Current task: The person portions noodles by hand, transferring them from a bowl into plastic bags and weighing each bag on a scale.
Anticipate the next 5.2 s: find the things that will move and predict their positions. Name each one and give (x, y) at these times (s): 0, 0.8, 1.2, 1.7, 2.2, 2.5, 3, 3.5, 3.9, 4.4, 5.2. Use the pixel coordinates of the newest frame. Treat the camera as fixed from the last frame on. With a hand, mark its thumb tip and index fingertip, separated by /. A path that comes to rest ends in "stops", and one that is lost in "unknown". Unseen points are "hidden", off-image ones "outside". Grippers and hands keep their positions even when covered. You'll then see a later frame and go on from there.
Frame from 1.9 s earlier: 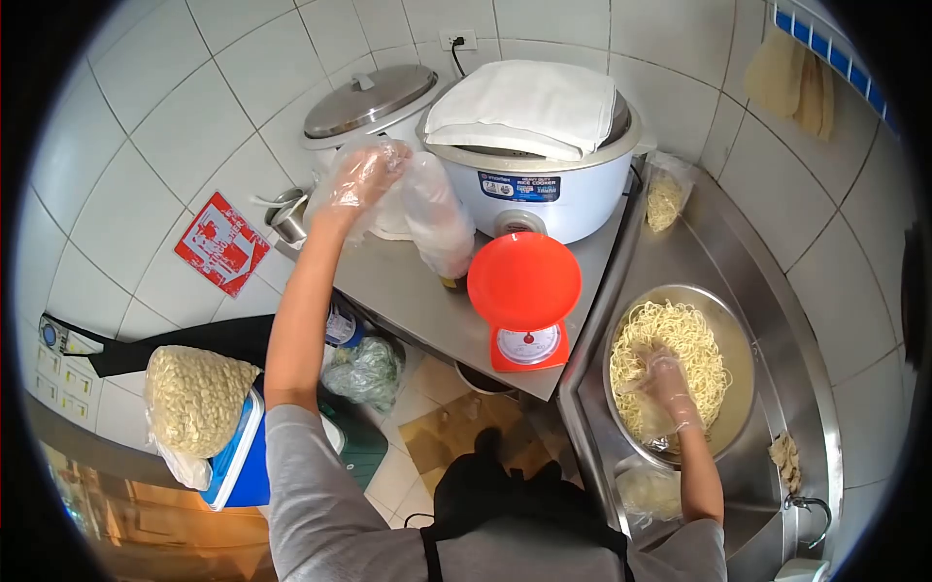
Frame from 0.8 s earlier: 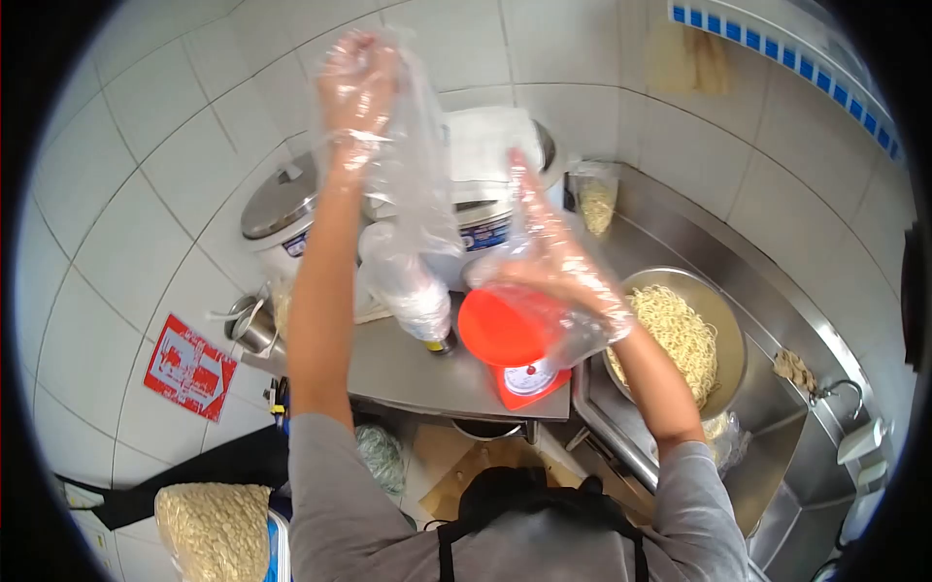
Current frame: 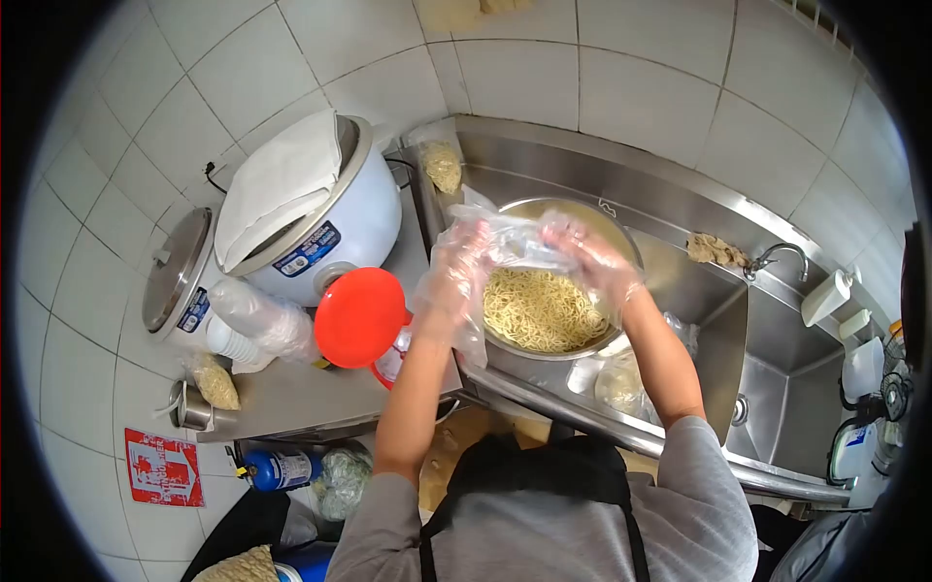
clear plastic bag: (513, 239) (459, 234) (455, 238) (449, 240) (430, 226) (440, 227) (473, 229) (514, 240) (530, 244) (545, 267) (520, 235)
handful of yellow noodles: hidden (525, 264) (544, 200) (556, 266) (563, 117) (554, 230) (589, 159) (550, 271) (540, 261) (557, 271) (530, 239)
left hand: (472, 224)/(482, 221) (428, 242)/(428, 221) (421, 244)/(418, 226) (415, 246)/(415, 228) (397, 241)/(402, 215) (411, 240)/(407, 219) (460, 228)/(458, 227) (514, 263)/(533, 237) (508, 257)/(541, 219) (528, 253)/(528, 217) (521, 246)/(511, 226)
right hand: (544, 230)/(534, 224) (511, 274)/(509, 243) (568, 198)/(564, 168) (556, 268)/(558, 242) (571, 113)/(571, 101) (563, 236)/(560, 209) (608, 171)/(611, 142) (548, 260)/(540, 259) (556, 238)/(547, 234) (531, 234)/(542, 236) (599, 204)/(600, 201)

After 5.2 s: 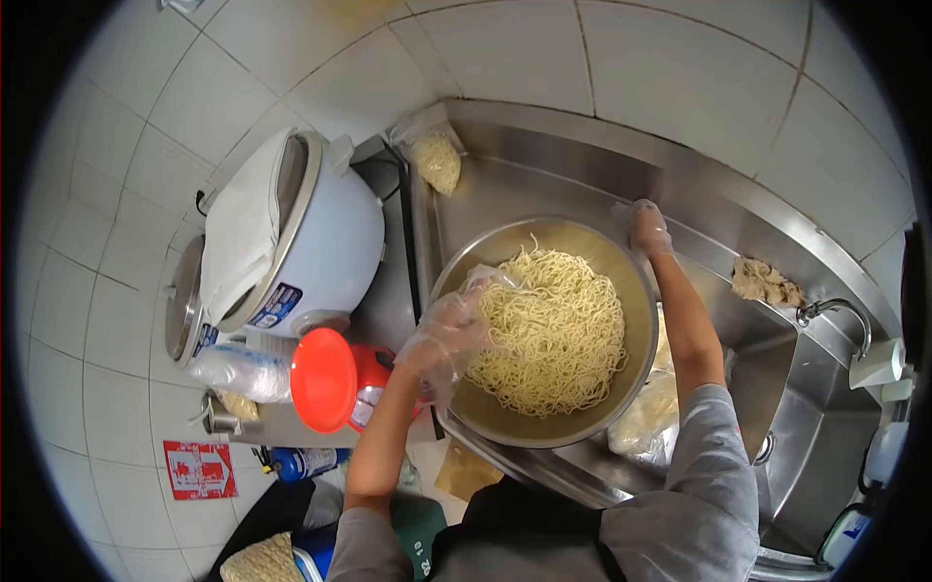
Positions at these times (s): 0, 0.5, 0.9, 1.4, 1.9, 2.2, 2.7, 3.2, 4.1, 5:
clear plastic bag: (488, 298) (487, 304) (474, 295) (479, 337) (496, 331) (505, 332) (495, 327) (481, 326) (252, 408) (324, 417)
handful of yellow noodles: (502, 303) (504, 312) (495, 294) (485, 355) (500, 331) (505, 340) (495, 329) (482, 333) (257, 419) hidden
left hand: (485, 319)/(481, 282) (485, 313)/(480, 267) (454, 306)/(446, 251) (477, 348)/(479, 279) (479, 330)/(480, 279) (472, 327)/(482, 283) (463, 318)/(471, 262) (453, 323)/(462, 265) (199, 343)/(211, 325) (309, 424)/(311, 412)
right hand: (624, 211)/(627, 206) (514, 299)/(513, 261) (530, 310)/(532, 261) (496, 329)/(495, 295) (504, 343)/(514, 291) (527, 323)/(524, 289) (533, 321)/(538, 284) (477, 282)/(479, 237) (291, 407)/(302, 390) (368, 418)/(386, 398)

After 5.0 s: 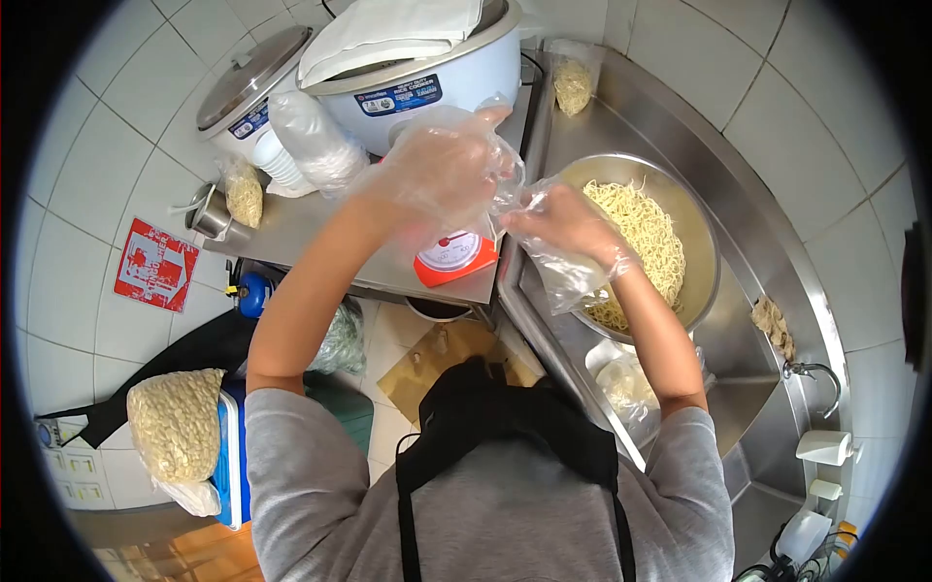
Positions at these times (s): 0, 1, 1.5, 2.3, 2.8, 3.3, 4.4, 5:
clear plastic bag: (473, 189) (470, 196) (452, 193) (398, 150) (372, 142) (434, 171) (486, 193) (476, 187)
handful of yellow noodles: hidden (468, 193) (450, 192) (396, 159) (367, 153) (431, 179) (482, 192) (473, 187)
small clump of noodles: hidden (685, 182) (690, 161) (420, 30) hidden hidden hidden hidden
left hand: (484, 175)/(500, 163) (443, 182)/(440, 166) (428, 181)/(437, 159) (375, 121)/(390, 96) (351, 104)/(378, 82) (415, 156)/(417, 136) (467, 212)/(471, 191) (462, 190)/(462, 177)
right hand: (511, 218)/(526, 212) (711, 153)/(708, 144) (717, 128)/(709, 114) outside (427, 179)/(441, 167) (522, 149)/(518, 125) (674, 184)/(679, 183) (786, 41)/(790, 47)

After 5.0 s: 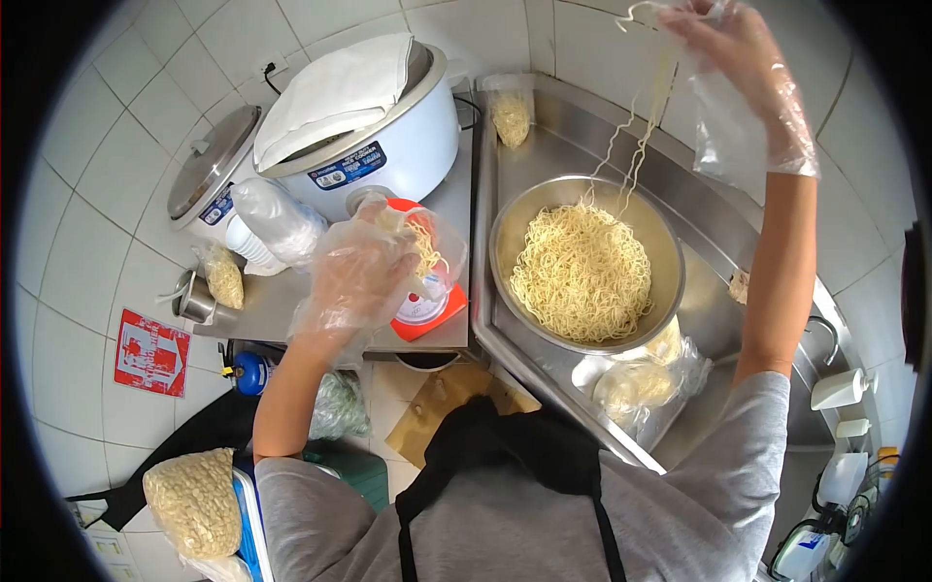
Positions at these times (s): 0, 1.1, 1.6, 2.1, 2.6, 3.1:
clear plastic bag: (421, 247) (406, 244) (350, 216) (338, 209) (373, 237) (417, 262)
handful of yellow noodles: (418, 247) (403, 247) (347, 226) (335, 221) (373, 242) (413, 263)
long noodle strands: (641, 124) (507, 46) (239, 86) hidden hidden hidden
left hand: (408, 253)/(407, 240) (373, 245)/(375, 212) (312, 206)/(334, 180) (296, 191)/(322, 160) (327, 240)/(357, 204) (382, 279)/(404, 247)

